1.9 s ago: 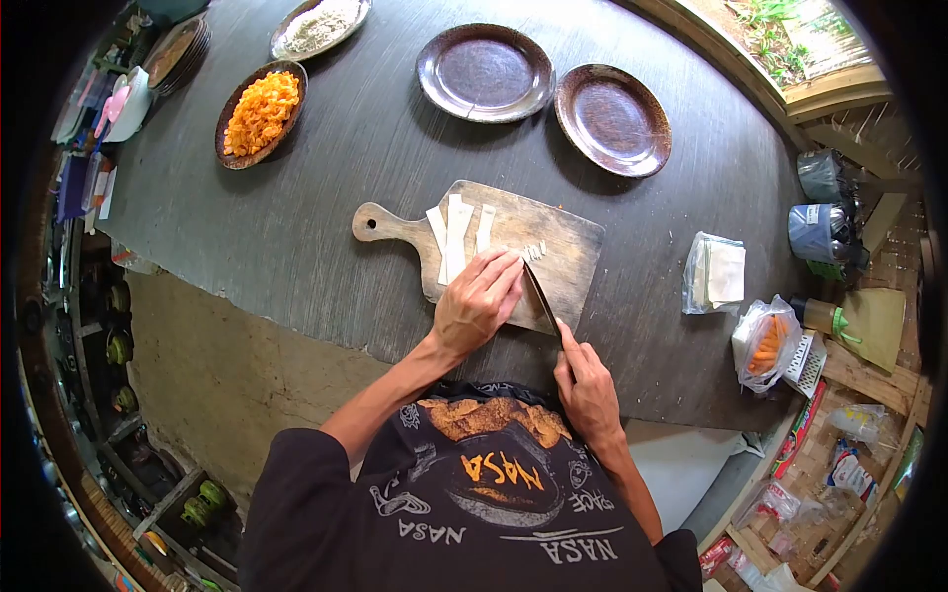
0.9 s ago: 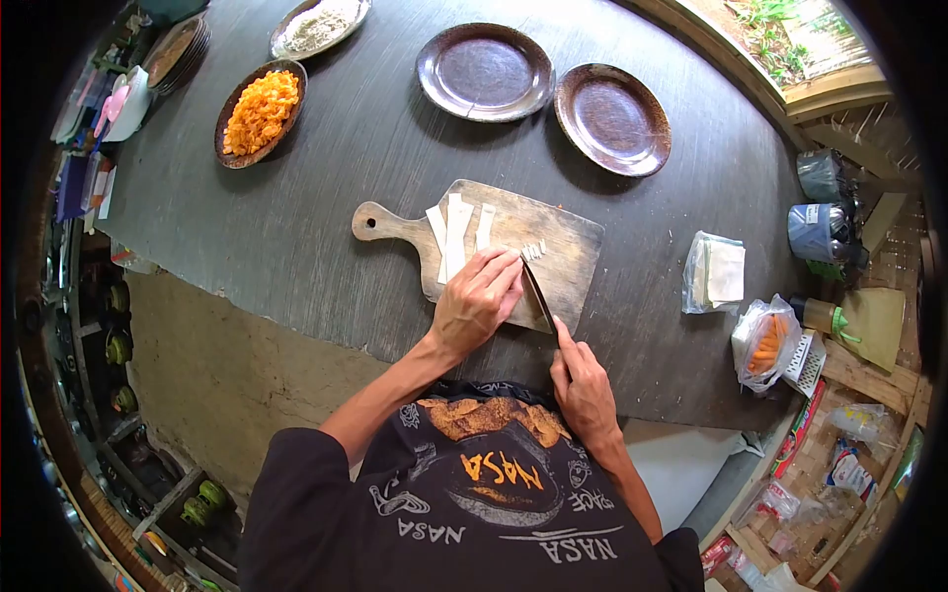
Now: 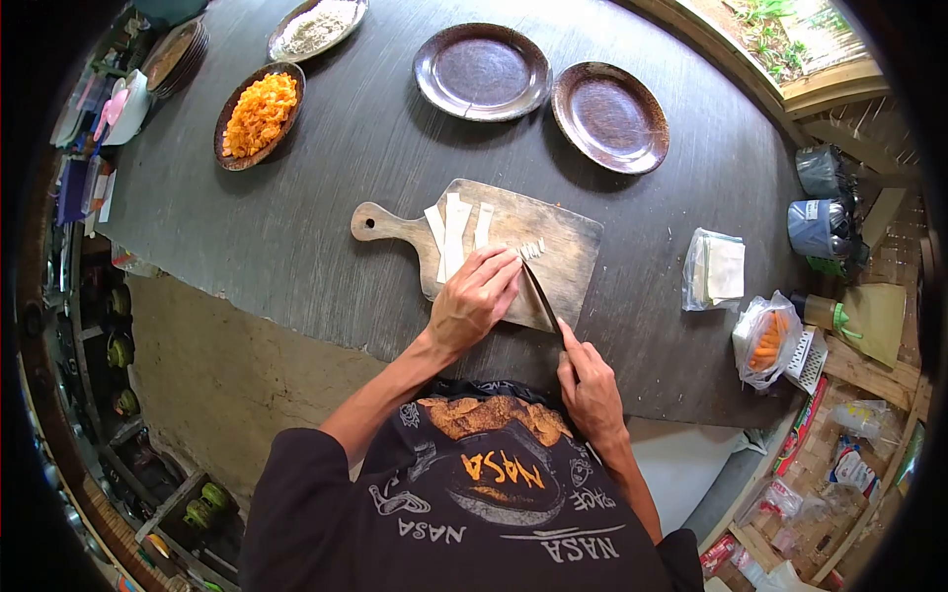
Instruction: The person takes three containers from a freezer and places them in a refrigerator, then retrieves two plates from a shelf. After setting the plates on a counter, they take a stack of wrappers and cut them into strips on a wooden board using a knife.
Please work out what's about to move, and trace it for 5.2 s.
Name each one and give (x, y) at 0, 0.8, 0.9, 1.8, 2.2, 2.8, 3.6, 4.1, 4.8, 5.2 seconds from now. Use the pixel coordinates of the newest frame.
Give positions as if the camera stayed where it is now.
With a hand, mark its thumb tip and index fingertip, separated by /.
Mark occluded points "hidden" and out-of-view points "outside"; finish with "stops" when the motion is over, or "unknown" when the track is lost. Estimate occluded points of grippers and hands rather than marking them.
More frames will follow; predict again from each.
left hand: (511, 279)/(516, 257) (488, 257)/(479, 226) (488, 256)/(478, 231) (518, 271)/(521, 253) (511, 281)/(522, 257) stops

